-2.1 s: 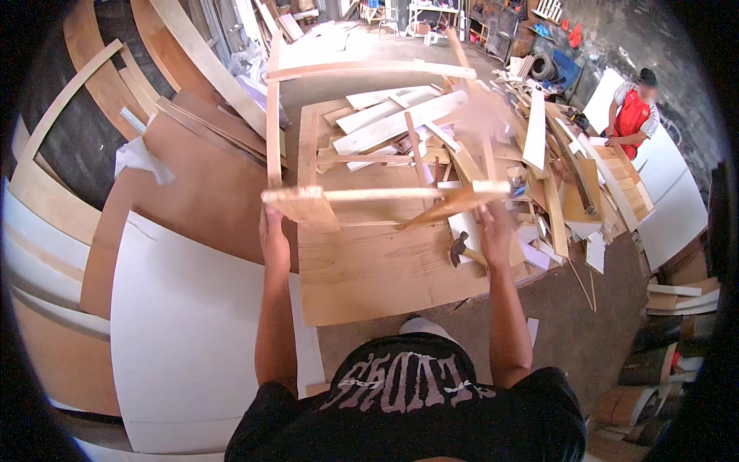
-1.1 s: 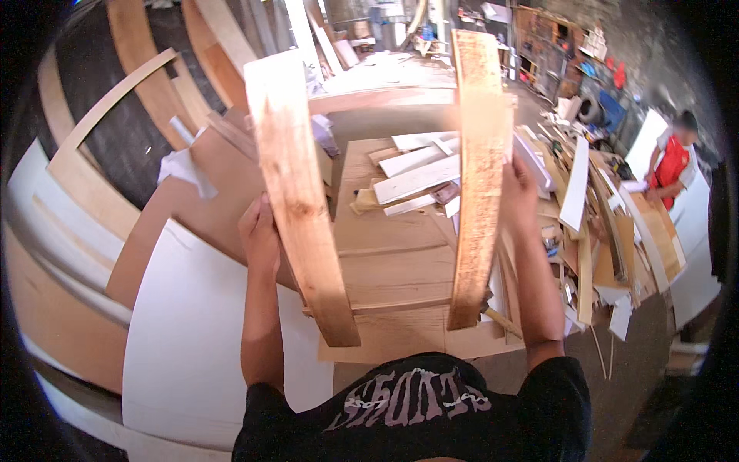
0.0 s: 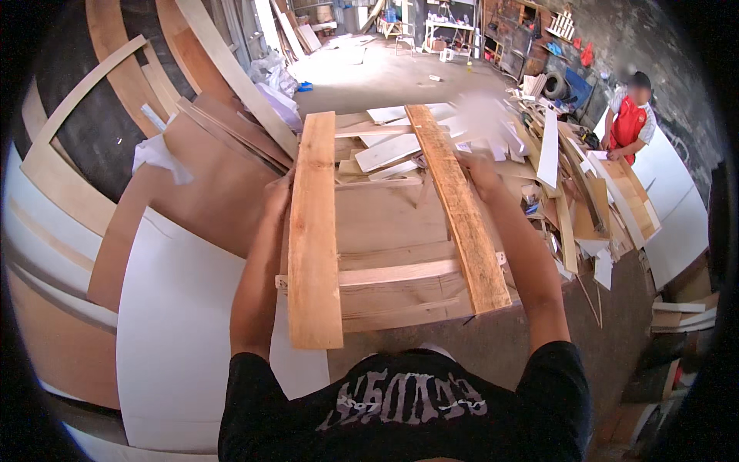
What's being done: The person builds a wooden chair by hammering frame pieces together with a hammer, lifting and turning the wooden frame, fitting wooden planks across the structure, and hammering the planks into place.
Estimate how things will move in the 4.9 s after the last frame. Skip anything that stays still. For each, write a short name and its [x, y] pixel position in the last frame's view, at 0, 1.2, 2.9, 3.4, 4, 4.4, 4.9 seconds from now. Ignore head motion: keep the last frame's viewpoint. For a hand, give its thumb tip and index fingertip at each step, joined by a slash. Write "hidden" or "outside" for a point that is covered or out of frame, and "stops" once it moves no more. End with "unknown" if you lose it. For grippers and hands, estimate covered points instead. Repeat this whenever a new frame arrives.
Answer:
wooden chair frame with two slats: [387, 214] [396, 212] [407, 215] [400, 211] [393, 210] stops
left hand: [289, 170]/[293, 183] [290, 290]/[293, 273] [306, 301]/[303, 286] [295, 309]/[299, 297] [310, 325]/[299, 319] [328, 322]/[315, 313] [327, 320]/[312, 311]
right hand: [455, 153]/[448, 157] [509, 232]/[491, 226] [519, 249]/[505, 241] [499, 279]/[501, 266] [486, 287]/[485, 274] [485, 276]/[483, 268] [483, 284]/[486, 271]

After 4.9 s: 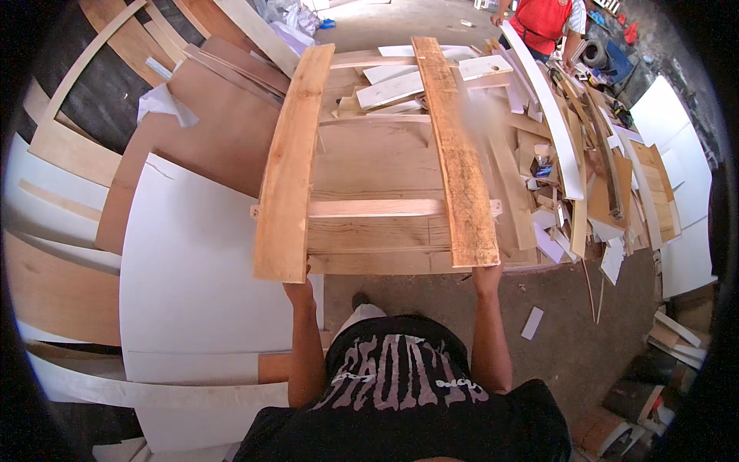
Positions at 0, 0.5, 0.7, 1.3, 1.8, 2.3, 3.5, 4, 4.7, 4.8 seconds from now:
wooden chair frame with two slats: [375, 152] [382, 147] [385, 147] [388, 154] [408, 166] [403, 166] [400, 161] [404, 162] [406, 158] [411, 161]
left hand: [304, 260]/[292, 249] [309, 250]/[305, 241] [309, 247]/[307, 239] [285, 243]/[293, 234] [304, 140]/[308, 129] [329, 121]/[327, 123] [334, 118]/[336, 121] [342, 127]/[341, 129] [333, 144]/[338, 135] [336, 149]/[340, 141]
right hand: [469, 248]/[477, 233] [462, 236]/[470, 225] [465, 230]/[473, 221] [464, 237]/[470, 231] [402, 278]/[429, 271] [321, 260]/[328, 258] [326, 253]/[332, 246] [321, 248]/[327, 241] stops

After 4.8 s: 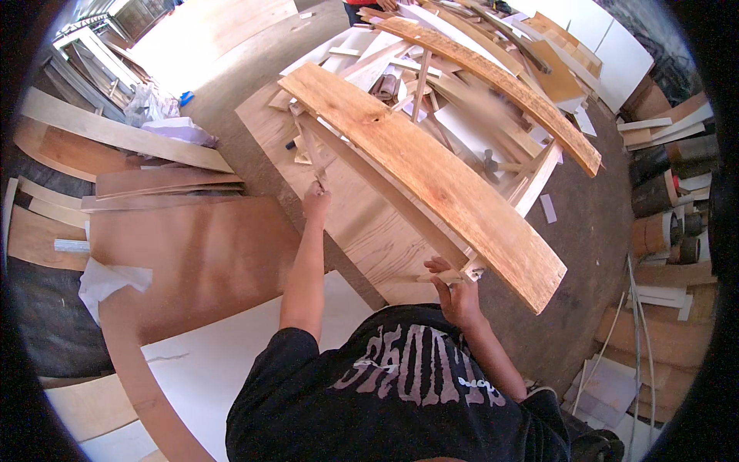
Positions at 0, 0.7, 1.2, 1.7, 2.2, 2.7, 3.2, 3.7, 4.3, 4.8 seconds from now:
wooden chair frame with two slats: [434, 150] [434, 147] [435, 145] [452, 154] [415, 168] [408, 162] [401, 167] [399, 195] [389, 217] [409, 204]
left hand: [328, 191]/[325, 181] [334, 197]/[326, 184] [340, 203]/[324, 181] [393, 265]/[389, 250] [414, 280]/[397, 270] [393, 287]/[379, 279] [405, 302]/[387, 306] [506, 207]/[490, 210] [484, 234]/[473, 240] [493, 205]/[484, 215]
right hand: [436, 280]/[434, 272] [442, 276]/[438, 271] [437, 273]/[442, 262] [435, 280]/[442, 265] [505, 212]/[510, 197] [498, 193]/[496, 181] [478, 122]/[471, 115] [404, 109]/[396, 101] [402, 111]/[398, 112] [409, 109]/[404, 108]

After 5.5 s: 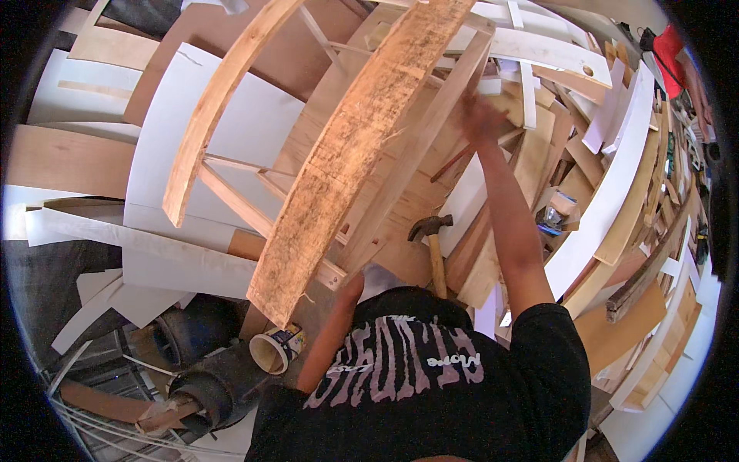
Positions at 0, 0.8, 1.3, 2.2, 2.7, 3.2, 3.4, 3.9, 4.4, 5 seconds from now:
wooden chair frame with two slats: [318, 150] [320, 152] [332, 144] [346, 134] [365, 132] [402, 117] [397, 96] [311, 130] [311, 124] [366, 170]
left hand: [354, 258]/[362, 260] [360, 256]/[363, 253] [370, 245]/[375, 241] [337, 252]/[347, 247] [272, 217]/[277, 209] [267, 175]/[275, 163] [257, 161]/[271, 156] [170, 187]/[184, 166] [119, 139]/[134, 131] [229, 78]/[249, 80]
right hand: [458, 95]/[464, 98] [458, 98]/[463, 96] [469, 120]/[470, 106] [481, 137]/[489, 123] [440, 256]/[452, 237] [389, 261]/[403, 246] [420, 249]/[429, 240] [320, 330]/[329, 310] [367, 175]/[361, 172] [456, 120]/[442, 124]

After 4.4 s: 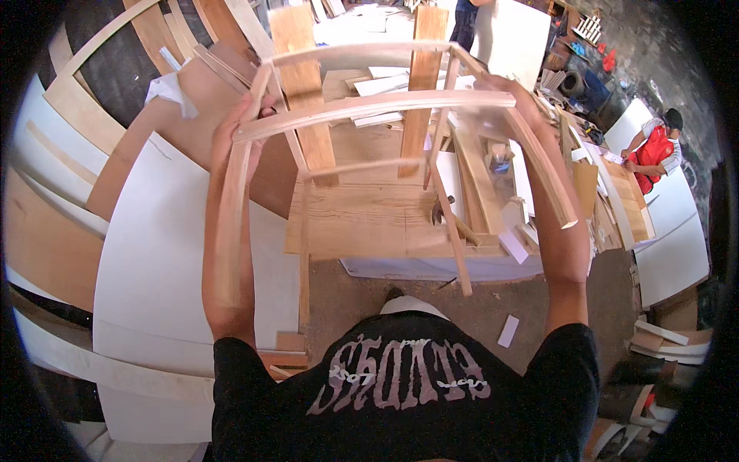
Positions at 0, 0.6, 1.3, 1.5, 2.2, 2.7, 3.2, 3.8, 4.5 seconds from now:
wooden chair frame with two slats: [369, 139] [378, 200] [370, 213] [369, 215] [371, 197] [362, 184] stops
left hand: [238, 98]/[261, 96] [284, 118]/[299, 121] [269, 158]/[273, 169] [236, 215]/[244, 215] [300, 243]/[294, 236] [285, 210]/[278, 206] [344, 246]/[341, 243] [416, 248]/[413, 246] [464, 236]/[463, 235]
right hand: [484, 75]/[477, 82] [453, 108]/[447, 114] [423, 112]/[419, 120] [421, 110]/[412, 120] [500, 199]/[476, 189] [471, 178]/[453, 183] [460, 227]/[457, 226] [459, 243]/[463, 239] [471, 217]/[482, 197]

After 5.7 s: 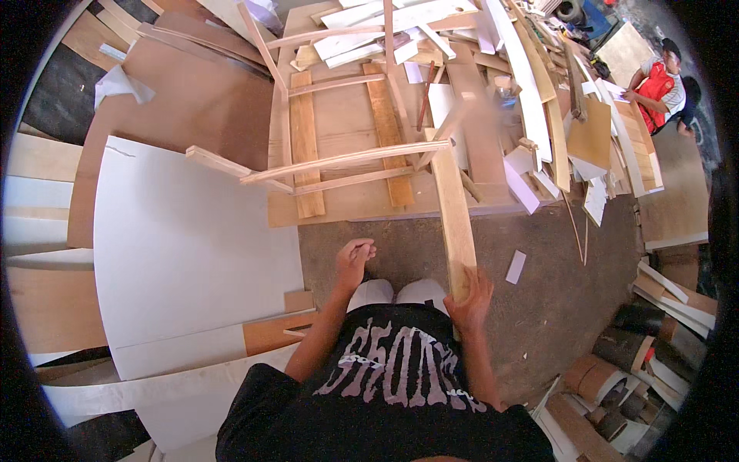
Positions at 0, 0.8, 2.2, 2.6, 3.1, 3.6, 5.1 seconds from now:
pale wooden plank: [453, 214] [411, 290] [357, 273] [344, 250] [333, 182] [328, 154] [324, 145]
left hand: [365, 244]/[370, 241] [349, 297]/[355, 293] [302, 184]/[293, 182] [293, 180]/[288, 183] [292, 201]/[283, 198] [288, 209]/[283, 208] [297, 214]/[288, 207]
right hand: [455, 295]/[469, 268] [421, 354]/[435, 329] [367, 343]/[377, 321] [353, 320]/[363, 296] [343, 260]/[363, 238] [336, 234]/[359, 212] [331, 223]/[355, 208]

